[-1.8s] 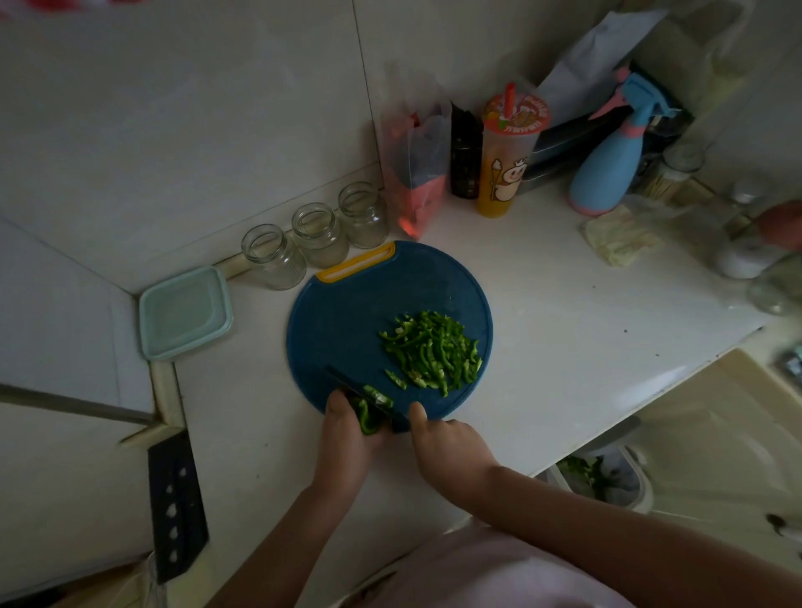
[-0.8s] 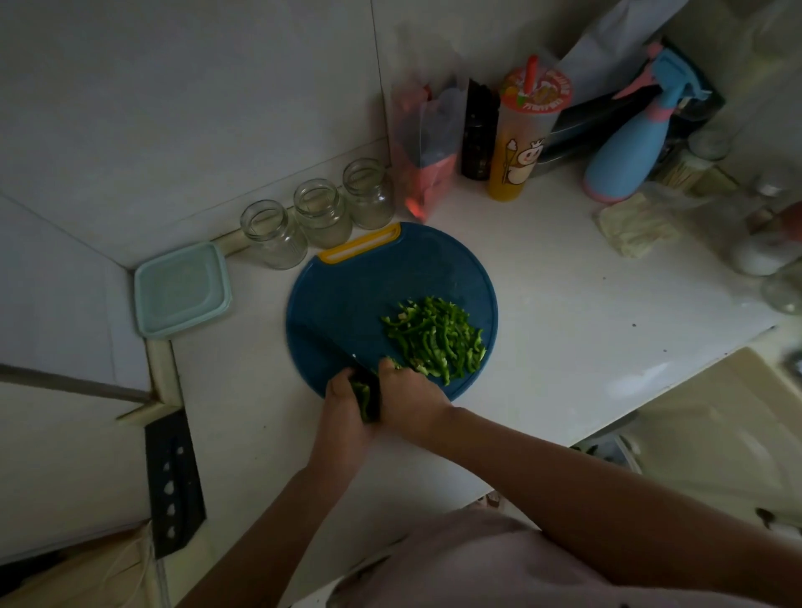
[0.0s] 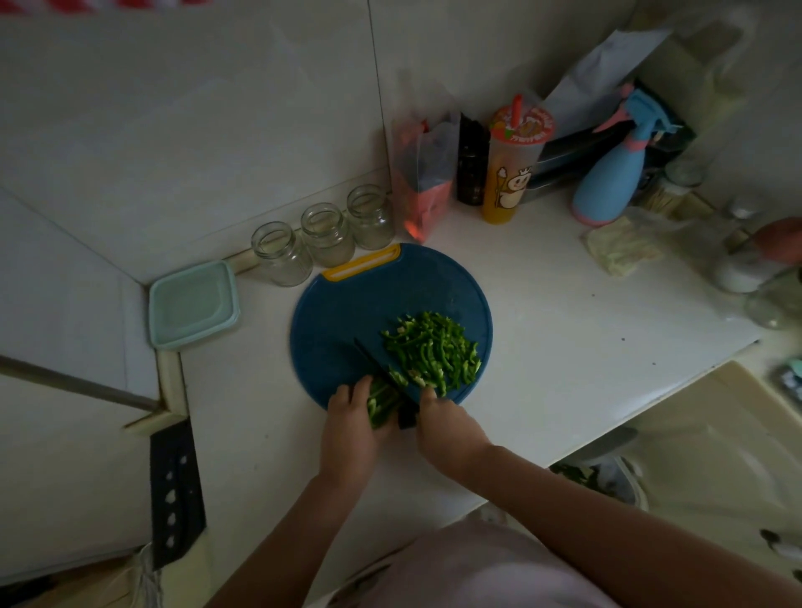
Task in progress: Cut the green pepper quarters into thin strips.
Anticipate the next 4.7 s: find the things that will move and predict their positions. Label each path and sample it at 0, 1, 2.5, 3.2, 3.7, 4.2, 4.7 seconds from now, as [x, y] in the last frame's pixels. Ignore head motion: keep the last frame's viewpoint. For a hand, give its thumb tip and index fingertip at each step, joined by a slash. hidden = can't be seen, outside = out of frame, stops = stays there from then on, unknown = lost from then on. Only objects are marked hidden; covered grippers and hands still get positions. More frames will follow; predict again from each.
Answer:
black kitchen knife: [393, 384] [374, 402] [395, 370] [389, 393] [372, 387] [386, 374] [385, 390]
green pepper quarters: [381, 402] [369, 414] [378, 398] stops
left hand: [396, 424]/[371, 383] [385, 425]/[353, 394] [401, 413]/[361, 380] [402, 416]/[360, 385] [371, 399]/[356, 386] [402, 420]/[358, 387] [403, 416]/[359, 390]
right hand: [427, 417]/[426, 401] [419, 427]/[408, 403] [417, 388]/[420, 386] [419, 411]/[413, 390] [401, 405]/[393, 395] [404, 387]/[415, 388] [408, 407]/[413, 393]

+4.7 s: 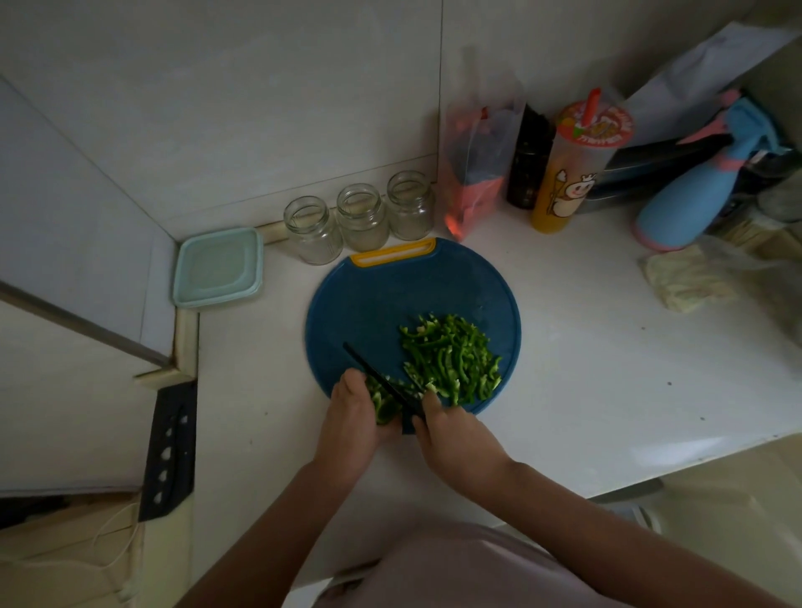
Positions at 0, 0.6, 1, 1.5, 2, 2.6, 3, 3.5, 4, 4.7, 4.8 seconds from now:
black kitchen knife: [393, 390] [366, 369] [391, 373] [393, 388] [388, 392] [379, 386] [381, 376] [394, 391] [387, 395] [371, 383] [363, 380]
green pepper quarters: [382, 401] [376, 395] [373, 400] [376, 400] [374, 400] [371, 401] [368, 403] [372, 401] [371, 401] [367, 404] [365, 406]
left hand: [407, 420]/[366, 385] [376, 391]/[365, 380] [394, 425]/[357, 386] [396, 422]/[359, 390] [392, 424]/[358, 396] [393, 430]/[361, 391] [385, 416]/[355, 382] [393, 415]/[360, 387] [395, 419]/[357, 391] [383, 419]/[355, 392] [369, 410]/[354, 383]
right hand: [414, 413]/[423, 398] [390, 394]/[393, 387] [402, 386]/[414, 391] [408, 405]/[420, 406] [406, 410]/[417, 405] [394, 401]/[407, 408] [397, 392]/[407, 390] [411, 413]/[422, 414] [406, 418]/[418, 411] [394, 406]/[398, 406] [387, 400]/[390, 398]

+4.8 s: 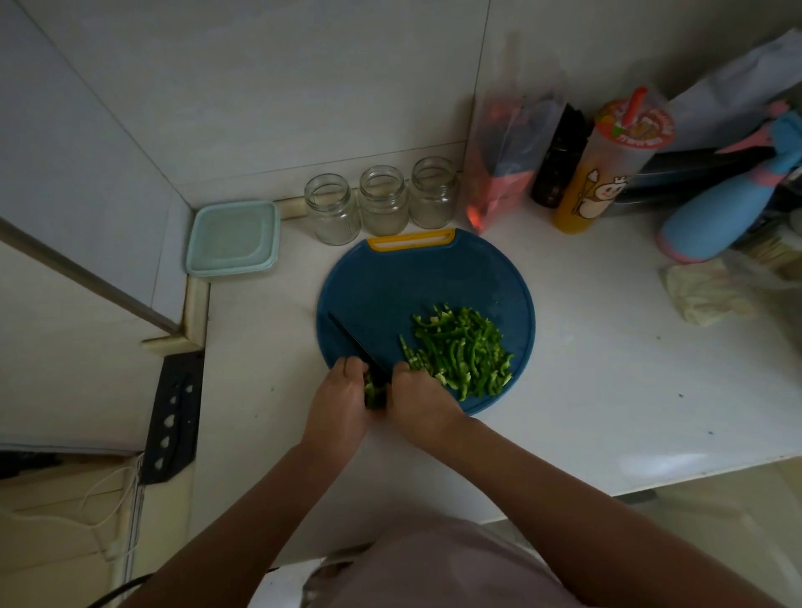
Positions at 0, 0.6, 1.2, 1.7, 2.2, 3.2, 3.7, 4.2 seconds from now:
black kitchen knife: [373, 365] [422, 370] [406, 376] [398, 375] [397, 384] [394, 387] [380, 355] [397, 371]
left hand: [377, 396]/[363, 367] [392, 398]/[369, 357] [396, 397]/[376, 362] [395, 395]/[372, 362] [394, 397]/[370, 367] [389, 415]/[368, 386] [384, 405]/[370, 378] [391, 401]/[368, 372]
right hand: [396, 387]/[399, 385] [431, 390]/[441, 399] [421, 403]/[430, 405] [415, 403]/[427, 401] [416, 406]/[426, 396] [411, 400]/[415, 397] [398, 380]/[404, 375] [410, 396]/[421, 399]

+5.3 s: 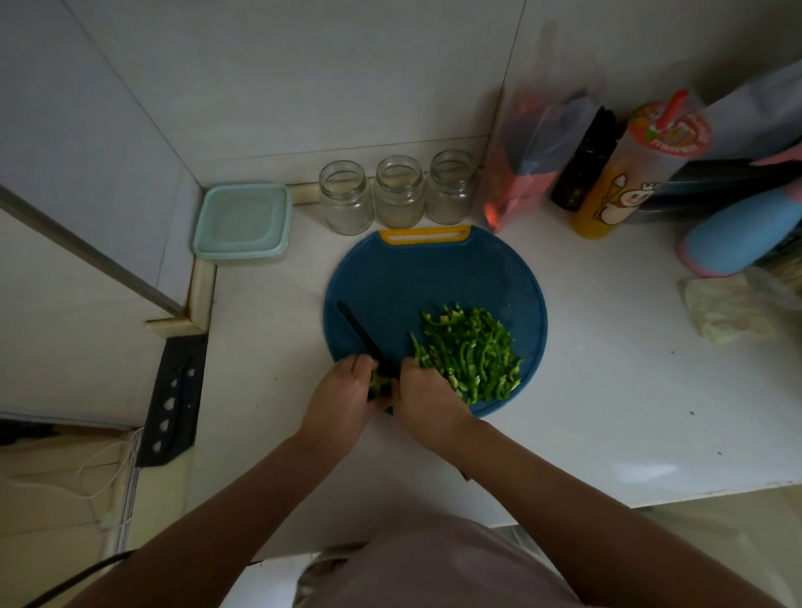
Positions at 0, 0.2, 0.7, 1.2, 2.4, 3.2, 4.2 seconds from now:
black kitchen knife: [378, 356] [384, 357] [410, 370] [400, 371] [403, 378] [381, 375] [392, 377]
left hand: [385, 417]/[372, 382] [388, 404]/[372, 376] [396, 396]/[377, 356] [394, 401]/[377, 366] [399, 392]/[380, 363] [386, 390]/[378, 394] [379, 384]/[382, 381]
right hand: [399, 380]/[403, 381] [399, 382]/[406, 381] [422, 394]/[431, 402] [414, 394]/[422, 398] [415, 405]/[424, 408] [417, 401]/[410, 387] [409, 404]/[418, 395]

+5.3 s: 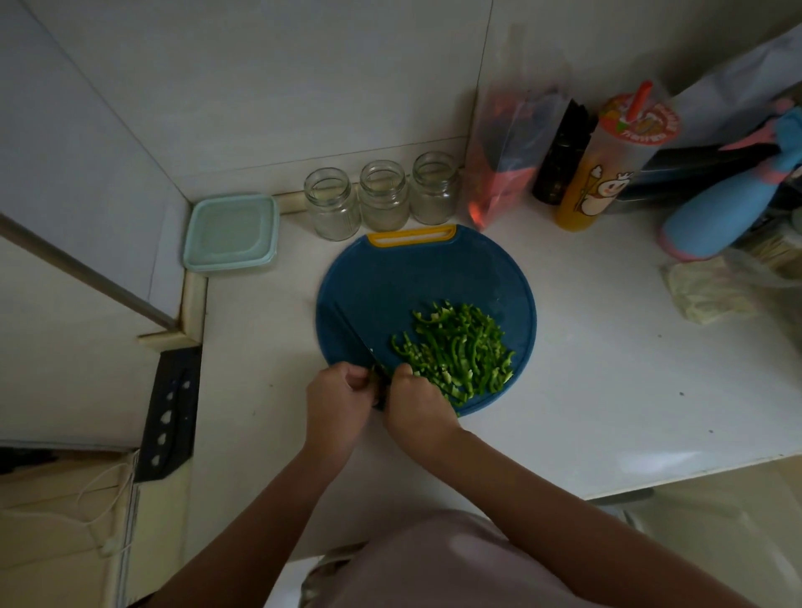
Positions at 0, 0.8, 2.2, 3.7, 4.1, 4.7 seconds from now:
black kitchen knife: [373, 365] [411, 368] [379, 367] [382, 374] [374, 373] [405, 363]
right hand: [398, 392]/[399, 387] [426, 391]/[435, 391] [407, 397]/[408, 385] [407, 407]/[408, 400] [407, 408]/[405, 394] [416, 386]/[423, 391]

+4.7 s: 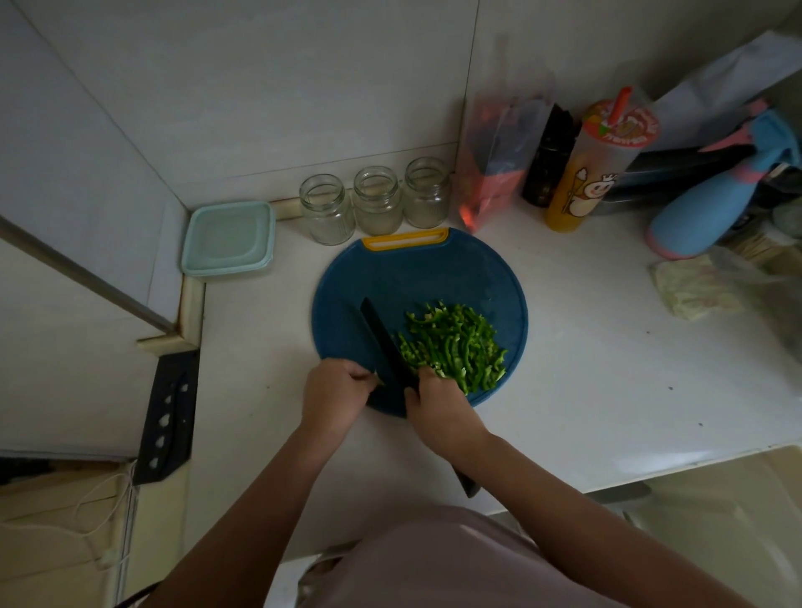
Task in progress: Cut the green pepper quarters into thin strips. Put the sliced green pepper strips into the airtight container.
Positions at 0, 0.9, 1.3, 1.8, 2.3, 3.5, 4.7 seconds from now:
black kitchen knife: [399, 362] [369, 377] [402, 349] [478, 344] [509, 351] [572, 314] [555, 304]
left hand: [377, 374]/[376, 379] [365, 390]/[372, 392] [374, 370]/[382, 372] [449, 372]/[482, 295] [456, 377]/[430, 310] [416, 334]/[419, 298] [238, 279]/[241, 273]
right hand: [410, 384]/[418, 389] [399, 406]/[398, 394] [416, 369]/[425, 375] [495, 349]/[493, 325] [530, 355]/[534, 334] [585, 352]/[582, 346] [500, 309]/[502, 302]

